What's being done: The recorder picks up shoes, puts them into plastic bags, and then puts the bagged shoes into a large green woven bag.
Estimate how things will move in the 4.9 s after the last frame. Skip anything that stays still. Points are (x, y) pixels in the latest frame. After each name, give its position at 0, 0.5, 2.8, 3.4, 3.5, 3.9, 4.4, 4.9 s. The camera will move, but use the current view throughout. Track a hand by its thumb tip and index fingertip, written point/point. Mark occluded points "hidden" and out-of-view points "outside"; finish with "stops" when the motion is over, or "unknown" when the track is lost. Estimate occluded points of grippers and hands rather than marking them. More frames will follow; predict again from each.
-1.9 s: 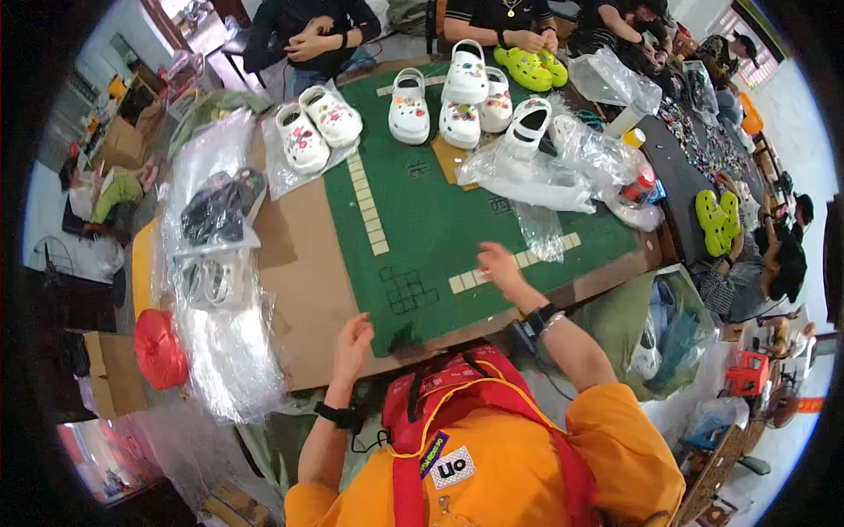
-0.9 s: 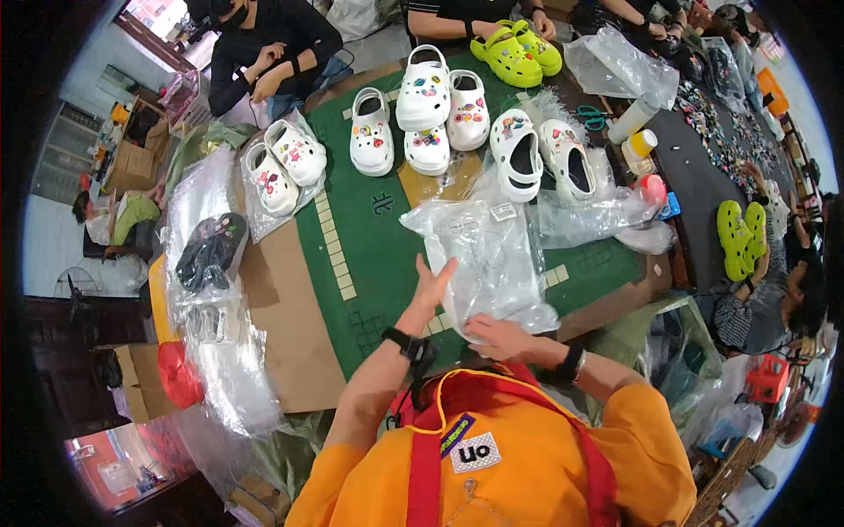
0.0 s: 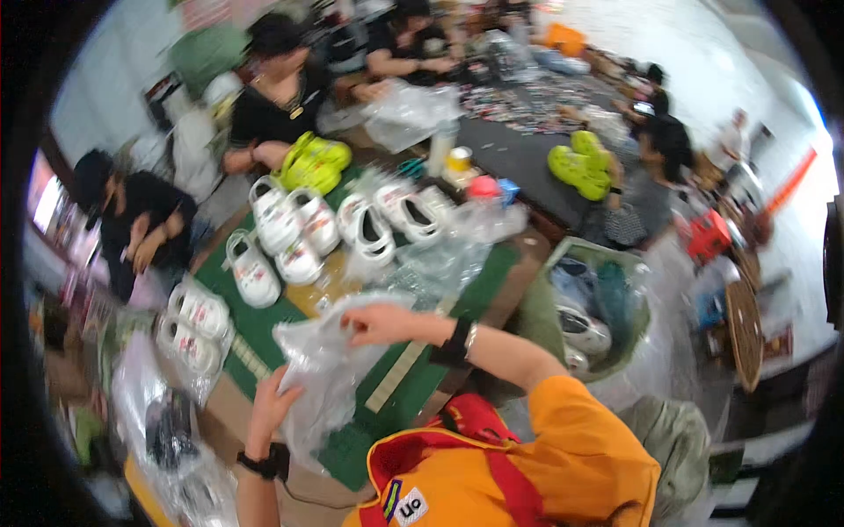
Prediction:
clear plastic bag with printed label: (327, 369) (362, 300) (212, 310) stops
clear plastic bag with barcode: (442, 263) (442, 263) (336, 339) (320, 372) (301, 389) stops
white clog with charms: (365, 231) (365, 231) hidden (283, 300) (257, 351) (280, 450) (307, 457) (308, 457)
white clog with charms: (409, 211) (409, 211) hidden (301, 317) (278, 372) (283, 497) (296, 493) (299, 491)
left hand: (298, 389)/(290, 365) (376, 386)/(357, 351) (351, 375)/(341, 356) (361, 391)/(337, 374) (325, 404)/(293, 396) (301, 502)/(295, 497) (322, 486)/(321, 496) (308, 474)/(309, 482)
right hand: (354, 342)/(346, 328) (376, 347)/(365, 355) (360, 209)/(350, 207) (303, 263)/(293, 266) (272, 323)/(262, 325) (293, 487)/(281, 470) (363, 434)/(351, 433) (393, 352)/(386, 354)

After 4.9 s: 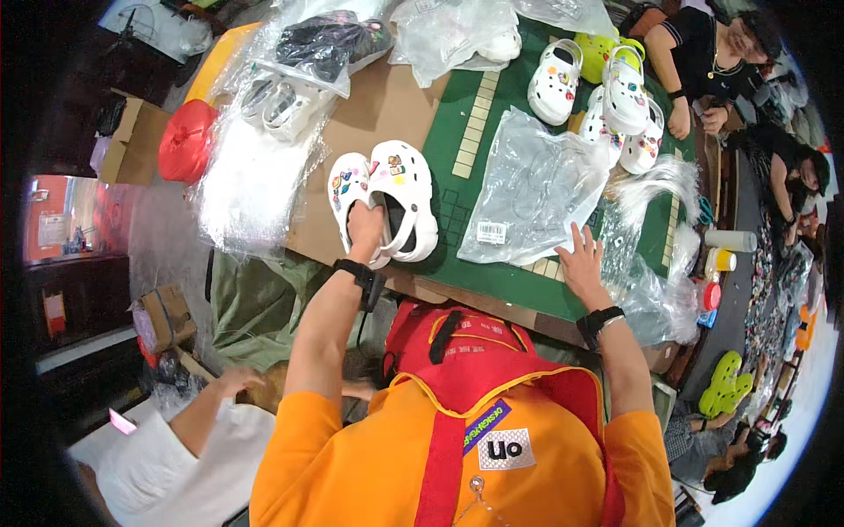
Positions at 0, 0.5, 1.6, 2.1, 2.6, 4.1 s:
clear plastic bag with barcode: (534, 191) (540, 181) (503, 191) (493, 181) (490, 186) (496, 200)
white clog with charms: (404, 200) (419, 238) (448, 273) (478, 240) (485, 249) (545, 192)
white clog with charms: (353, 204) (389, 173) (411, 225) (426, 215) (439, 224) (447, 183)
left hand: (381, 207)/(367, 210) (376, 242)/(385, 224) (421, 259)/(409, 256) (458, 243)/(448, 230) (412, 216)/(416, 197) (394, 166)/(397, 144)
right hand: (565, 258)/(561, 251) (563, 236)/(552, 217) (513, 257)/(492, 230) (509, 248)/(509, 232) (514, 252)/(520, 244) (586, 174)/(584, 165)

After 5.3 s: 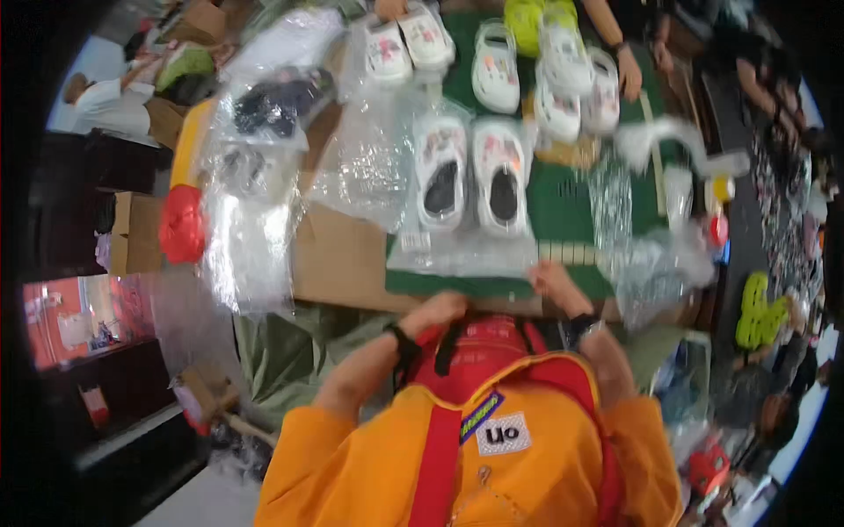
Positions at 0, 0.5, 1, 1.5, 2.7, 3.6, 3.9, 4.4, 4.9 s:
clear plastic bag with barcode: (468, 195) (466, 196) (465, 201) (474, 200) (345, 255) (289, 342) (319, 370) (320, 370) hidden
white clog with charms: (501, 178) (501, 178) (501, 178) (501, 178) (389, 251) (296, 333) (322, 356) (323, 366) hidden
white clog with charms: (442, 171) (442, 171) (442, 171) (442, 171) (316, 207) (279, 354) (313, 389) (307, 383) hidden
large green woven bag: (303, 362) (303, 362) (303, 362) (303, 362) (303, 362) (269, 359) (266, 368) (281, 351) (281, 350)
left hand: (461, 305)/(458, 306) (528, 273)/(527, 284) (528, 266)/(529, 277) (452, 259)/(457, 266) (312, 343)/(322, 328) (272, 365)/(275, 359) (323, 386)/(333, 388) (342, 398)/(347, 393) (319, 284)/(326, 287)
right hand: (532, 272)/(532, 274) (531, 273)/(528, 274) (532, 266)/(529, 268) (548, 274)/(546, 279) (434, 244)/(426, 229) (351, 333)/(344, 332) (347, 341)/(342, 338) (350, 338)/(351, 334) (386, 299)/(384, 284)

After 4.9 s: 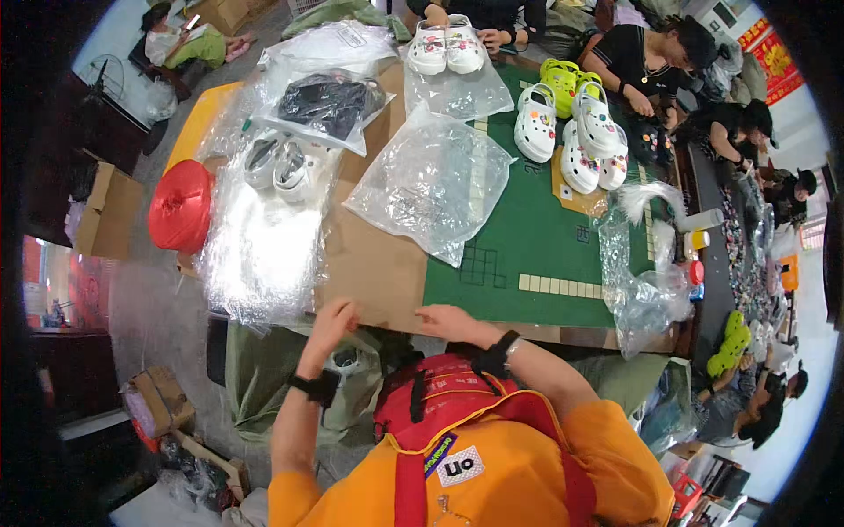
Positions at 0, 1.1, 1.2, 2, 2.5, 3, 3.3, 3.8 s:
clear plastic bag with printed label: (433, 182) (489, 208) (490, 206) (495, 229) (495, 241) stops
white clog with colorful charms: (595, 119) (595, 119) (595, 119) (595, 119) (594, 124) (600, 109) (575, 84) (443, 114)
white clog with colorful charms: (535, 123) (535, 123) (535, 123) (535, 123) (535, 123) (535, 123) (535, 123) (448, 198)
left hand: (352, 306)/(356, 311) (487, 266)/(485, 257) (490, 263)/(488, 255) (512, 265)/(510, 261) (513, 306)/(509, 283) (500, 270)/(495, 256) (508, 194)/(496, 163) (432, 211)/(417, 178)
right hand: (423, 327)/(417, 312) (547, 241)/(536, 242) (553, 241)/(541, 242) (551, 281)/(546, 265) (594, 138)/(602, 152) (626, 147)/(613, 143) (631, 136)/(607, 128) (549, 147)/(507, 141)

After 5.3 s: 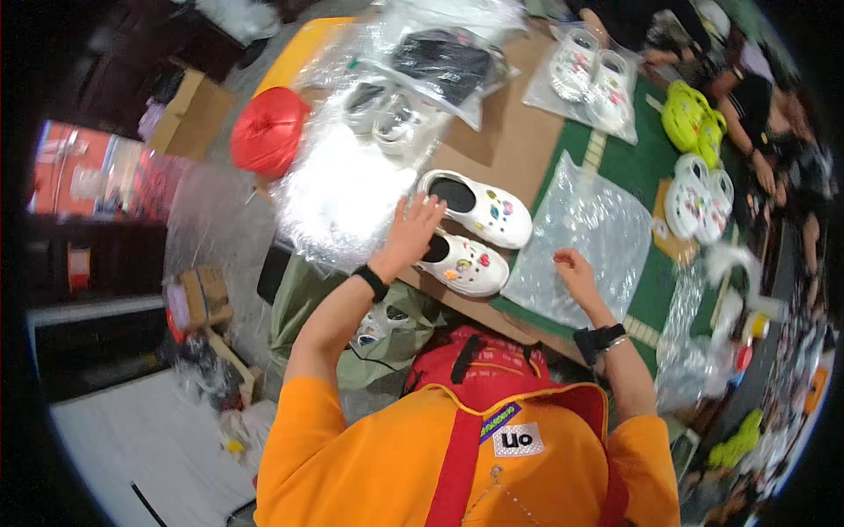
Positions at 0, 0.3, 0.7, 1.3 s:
white clog with colorful charms: (477, 208) (473, 208) (434, 201) (434, 211)
white clog with colorful charms: (462, 263) (449, 255) (457, 240) (466, 249)
left hand: (427, 238)/(442, 205) (438, 222)/(454, 208) (428, 228)/(425, 214) (444, 244)/(435, 231)
right hand: (560, 269)/(558, 254) (592, 344)/(599, 326) (592, 336)/(596, 321) (600, 315)/(600, 314)

